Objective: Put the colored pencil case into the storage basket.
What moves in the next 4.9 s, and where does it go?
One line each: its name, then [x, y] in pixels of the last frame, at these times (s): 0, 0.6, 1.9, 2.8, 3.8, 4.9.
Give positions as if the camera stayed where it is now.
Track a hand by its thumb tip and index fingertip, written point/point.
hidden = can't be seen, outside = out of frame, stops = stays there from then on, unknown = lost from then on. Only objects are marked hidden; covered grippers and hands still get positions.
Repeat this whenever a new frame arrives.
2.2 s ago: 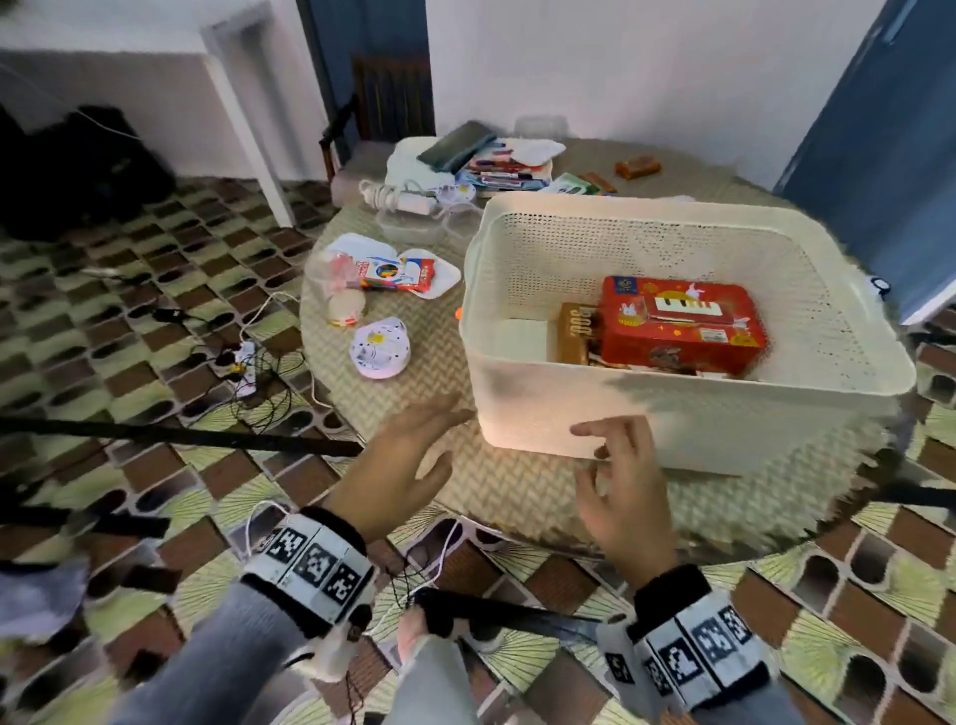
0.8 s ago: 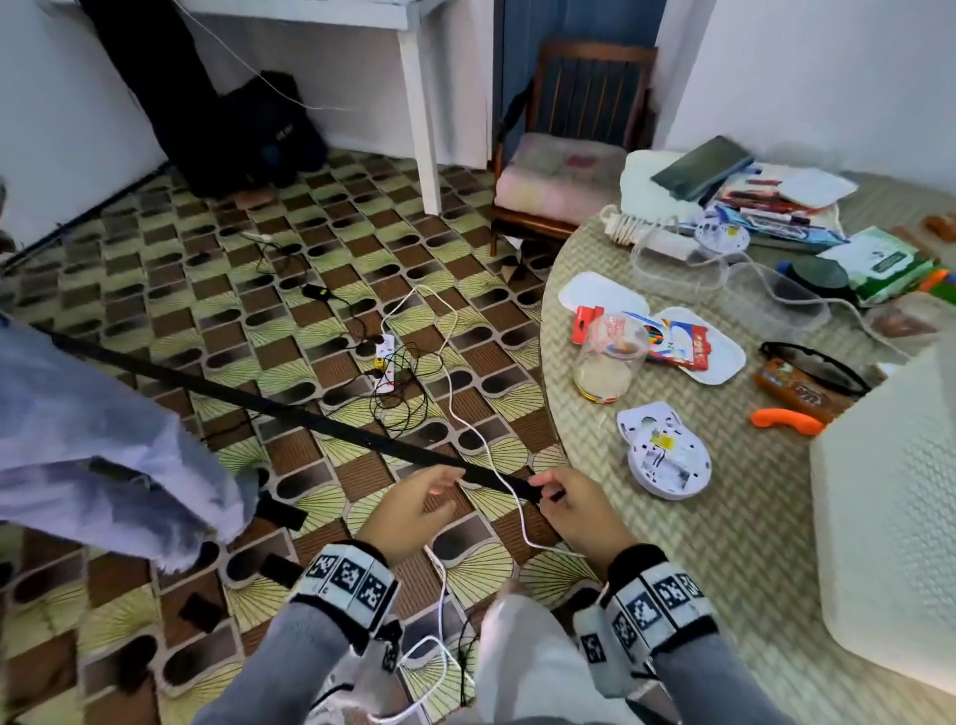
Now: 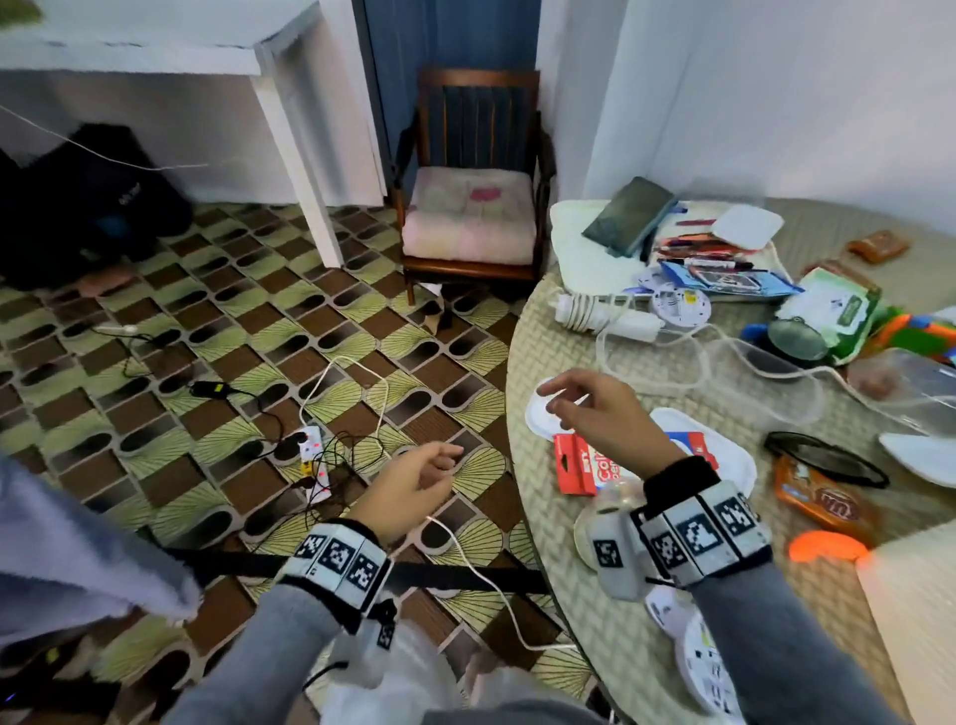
red colored pencil box: [605, 466] [605, 466] [627, 472] [651, 444] [720, 362] [718, 368]
blue Tom and Jerry packet: [727, 280] [727, 280] [727, 280] [727, 280] [724, 287] [747, 253]
left hand: [450, 478]/[461, 448] [489, 364]/[509, 349] [646, 371]/[671, 377] [668, 321]/[690, 323] [709, 290]/[708, 278] [723, 255]/[745, 235]
right hand: [555, 400]/[537, 393] [560, 382]/[571, 378] [657, 442]/[696, 465] [672, 410]/[712, 433] [754, 331]/[785, 341] [751, 334]/[786, 346]

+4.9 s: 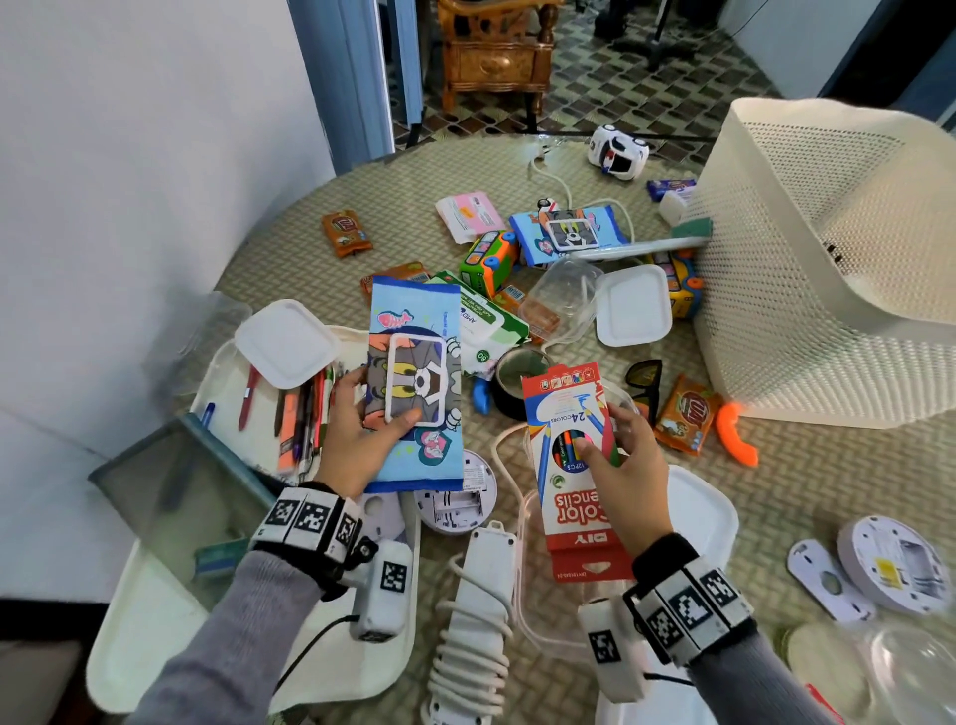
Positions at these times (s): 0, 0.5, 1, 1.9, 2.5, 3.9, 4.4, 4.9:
red colored pencil box: [577, 471] [689, 533] [952, 632] outside outside outside outside outside
blue Tom and Jerry packet: [415, 384] [545, 470] [767, 520] outside outside outside [907, 141] [862, 194]
left hand: [413, 415]/[377, 373] [540, 466]/[515, 426] [756, 515]/[726, 459] outside outside outside [934, 132]/[914, 105] [872, 185]/[853, 173]
right hand: [582, 437]/[602, 408] [704, 491]/[740, 463] outside outside outside outside outside [921, 84]/[909, 59]

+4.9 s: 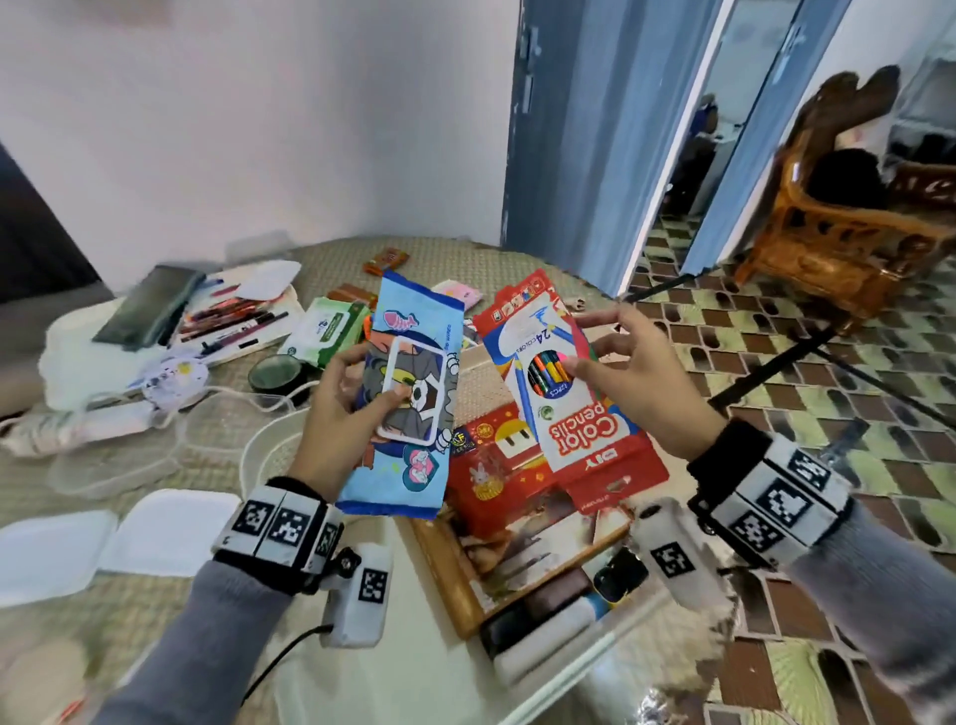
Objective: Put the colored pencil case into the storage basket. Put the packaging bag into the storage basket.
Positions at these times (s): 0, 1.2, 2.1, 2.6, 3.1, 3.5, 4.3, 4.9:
red colored pencil box: [568, 392] [565, 540] [577, 503] [597, 526] [597, 526] hidden hidden hidden
blue Tom and Jerry packet: [408, 396] [432, 447] [432, 452] [432, 452] [537, 481] [587, 542] [590, 532] [574, 523]
left hand: [403, 388]/[383, 358] [419, 453]/[411, 425] [421, 453]/[410, 427] [421, 453]/[411, 426] [526, 466]/[520, 424] [573, 529]/[591, 485] [598, 575]/[614, 524] [672, 436]/[680, 411]
right hand: [563, 356]/[578, 326] [538, 529]/[506, 521] [559, 576]/[488, 593] [526, 528]/[483, 522] [661, 372]/[646, 343] [704, 445]/[703, 412] [707, 443]/[706, 402] [789, 438]/[772, 431]

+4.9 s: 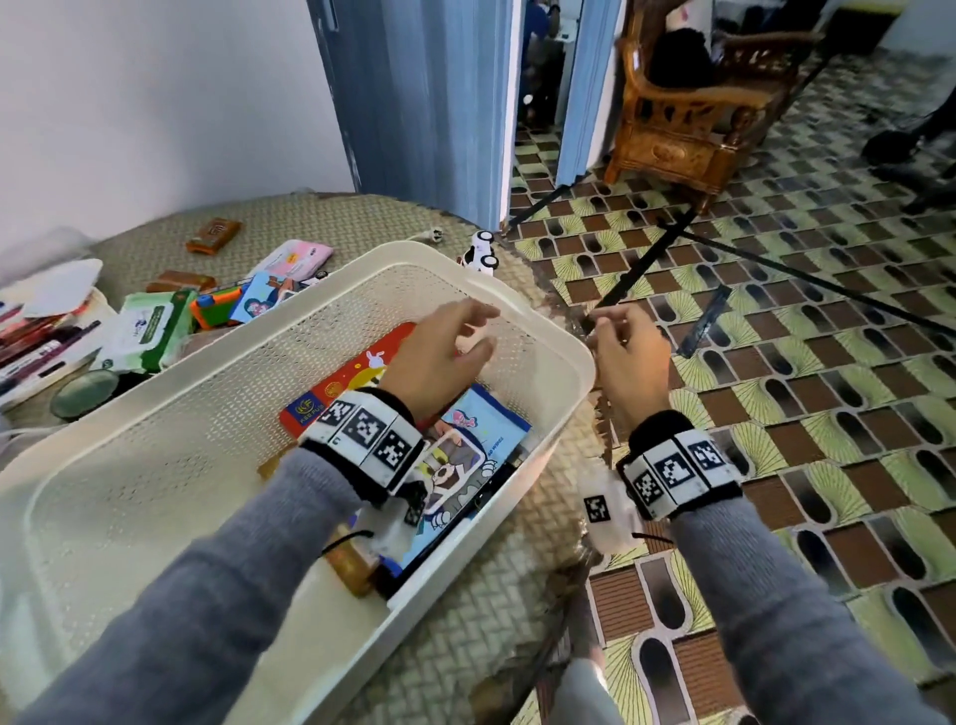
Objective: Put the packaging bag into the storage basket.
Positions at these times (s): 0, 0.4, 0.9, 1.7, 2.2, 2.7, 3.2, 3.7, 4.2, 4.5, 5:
blue Tom and Jerry packet: [266, 294] [266, 294] [266, 294] [266, 294] [266, 294] [266, 294] [266, 294] [266, 294] [266, 294] [266, 294] [322, 289]
left hand: [491, 343]/[497, 316] [731, 265]/[737, 243] [741, 403]/[738, 389] [663, 330]/[659, 321] [630, 291]/[628, 279] [570, 247]/[561, 244] [510, 228]/[504, 222] [440, 244]/[429, 238] [404, 254]/[394, 251] [395, 259]/[382, 260] [362, 297]/[337, 304]
right hand: [601, 315]/[589, 312] [710, 369]/[701, 356] [796, 434]/[782, 425] [737, 313]/[729, 310] [668, 271]/[659, 272] [602, 222]/[595, 227] [530, 208]/[524, 211] [446, 215]/[444, 220] [389, 235]/[393, 236] [362, 246]/[368, 245] [326, 304]/[315, 319]

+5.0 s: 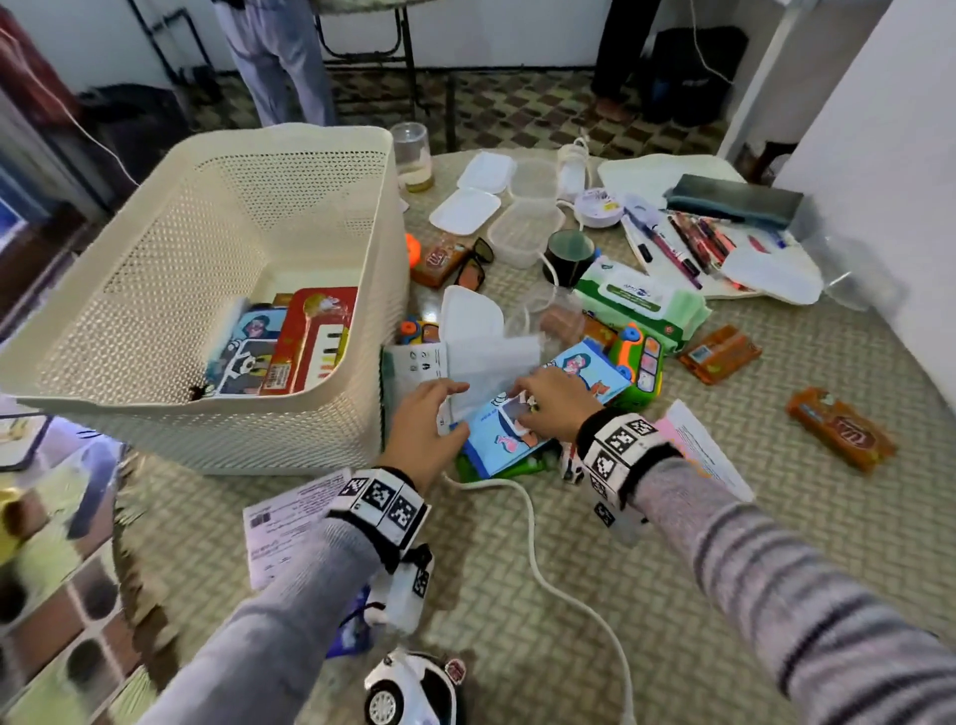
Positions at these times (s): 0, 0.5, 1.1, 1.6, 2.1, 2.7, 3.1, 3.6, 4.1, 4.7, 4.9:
blue Tom and Jerry packet: [530, 411] [539, 420] [601, 427] [643, 468] [626, 533] [553, 584] [484, 656] [269, 716] [86, 477] [93, 250] [119, 201]
clear resealable storage bag pack: [456, 371] [470, 373] [489, 399] [498, 401] [469, 483] [388, 509] [312, 527] [105, 573] outside outside outside
left hand: [462, 426]/[466, 389] [474, 389]/[474, 343] [482, 378]/[480, 365] [486, 390]/[477, 371] [457, 444]/[440, 426] [373, 472]/[365, 444] [287, 486]/[281, 457] [62, 530]/[67, 493] outside outside outside
right hand: [513, 409]/[512, 396] [524, 435]/[521, 388] [605, 393]/[620, 383] [658, 431]/[681, 423] [649, 501]/[674, 489] [583, 573]/[624, 564] [508, 654]/[550, 657] outside [79, 461]/[131, 457] [116, 211]/[151, 189] [150, 167]/[180, 134]

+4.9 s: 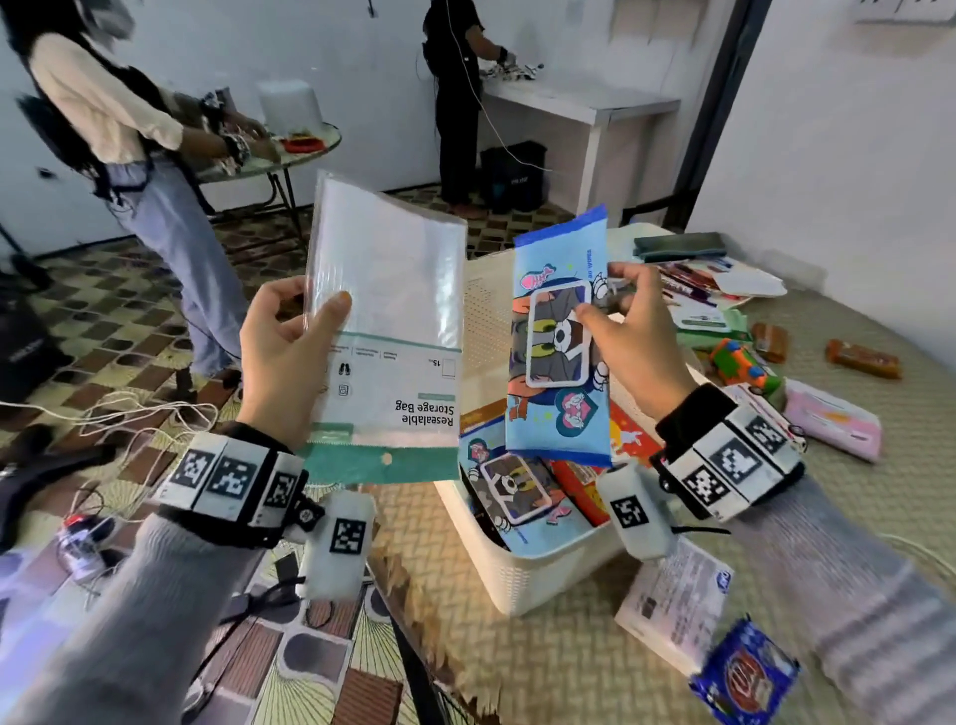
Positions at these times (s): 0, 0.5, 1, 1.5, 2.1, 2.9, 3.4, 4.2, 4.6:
blue Tom and Jerry packet: [559, 338] [520, 361] [495, 438] [502, 483] [490, 489] [498, 496] [495, 466] [495, 466] hidden
clear resealable storage bag pack: [385, 329] [378, 285] [409, 277] [429, 286] [426, 290] [427, 294] [452, 272] [535, 357] [497, 446]
left hand: [341, 290]/[318, 285] [340, 257]/[315, 254] [383, 250]/[367, 246] [421, 265]/[411, 254] [419, 268]/[411, 256] [421, 272]/[413, 259] [447, 256]/[443, 237] [554, 333]/[573, 324] [535, 432]/[564, 437]
right hand: [577, 303]/[602, 271] [528, 343]/[530, 300] [503, 427]/[492, 397] [512, 467]/[494, 438] [462, 481]/[448, 428] [464, 473]/[465, 422] [504, 362]/[520, 339] [643, 498]/[674, 483] [614, 503]/[649, 501]

